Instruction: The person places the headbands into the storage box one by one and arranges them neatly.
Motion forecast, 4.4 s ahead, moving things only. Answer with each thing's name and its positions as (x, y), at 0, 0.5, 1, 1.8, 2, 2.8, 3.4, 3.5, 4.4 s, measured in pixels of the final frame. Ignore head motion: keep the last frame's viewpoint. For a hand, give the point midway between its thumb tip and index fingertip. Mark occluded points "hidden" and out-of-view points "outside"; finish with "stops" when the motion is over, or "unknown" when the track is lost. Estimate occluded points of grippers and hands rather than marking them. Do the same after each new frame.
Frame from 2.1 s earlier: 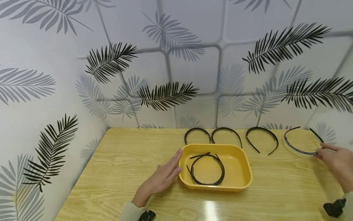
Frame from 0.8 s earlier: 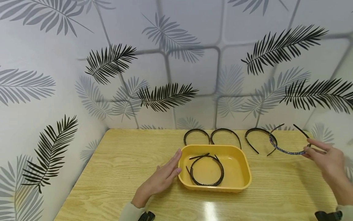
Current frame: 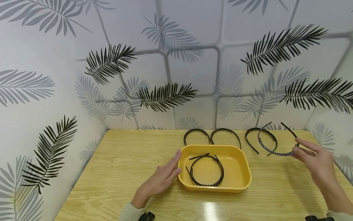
blue patterned headband: (278, 141) (271, 141) (262, 142) (248, 144) (244, 145) (228, 152) (219, 157) (218, 158) (211, 165)
right hand: (284, 141) (278, 143) (270, 143) (257, 143) (252, 144) (237, 150) (229, 153) (228, 153) (221, 158)

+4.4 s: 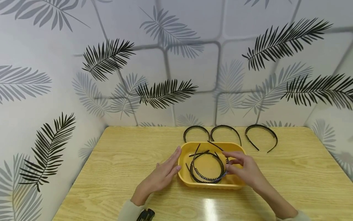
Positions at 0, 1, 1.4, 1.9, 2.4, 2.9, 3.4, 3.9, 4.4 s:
right hand: (221, 155) (216, 158) (216, 159) (217, 160) (216, 161) (218, 158) (226, 151) (240, 143) (248, 141)

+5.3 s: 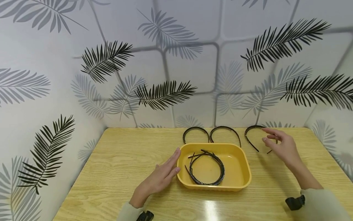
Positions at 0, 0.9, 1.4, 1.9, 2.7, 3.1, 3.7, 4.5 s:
right hand: (257, 132) (266, 129) (266, 133) (265, 135) (268, 135) (269, 137) unknown

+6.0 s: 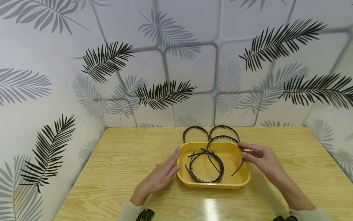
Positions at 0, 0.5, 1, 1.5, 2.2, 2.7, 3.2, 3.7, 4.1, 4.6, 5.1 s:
black toothed headband: (226, 153) (216, 159) (209, 162) (206, 164) stops
right hand: (236, 145) (226, 149) (220, 151) (216, 153) (215, 154) (214, 154) (214, 154) (216, 153) (225, 141) (232, 127) (233, 123)

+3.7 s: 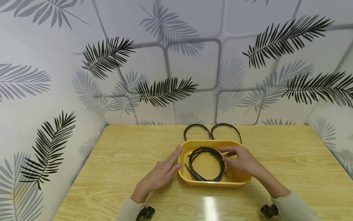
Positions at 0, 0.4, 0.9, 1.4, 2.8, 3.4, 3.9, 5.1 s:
black toothed headband: (226, 133) (226, 133) (226, 133) (226, 133) (227, 133) (231, 133) (235, 135) (240, 127)
right hand: (218, 151) (227, 140) (234, 125) (235, 122) (233, 130) (238, 128) (242, 130) (250, 124)

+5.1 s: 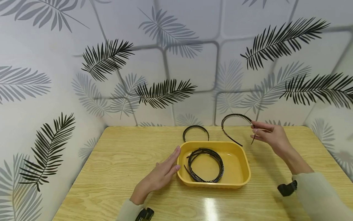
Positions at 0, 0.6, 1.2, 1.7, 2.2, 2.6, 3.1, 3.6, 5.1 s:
black toothed headband: (238, 128) (235, 133) (230, 141) (225, 146) (219, 152) (214, 157) (210, 160) (207, 162) (205, 163)
right hand: (249, 125) (244, 130) (240, 135) (235, 139) (229, 143) (224, 147) (220, 150) (217, 150) (213, 151)

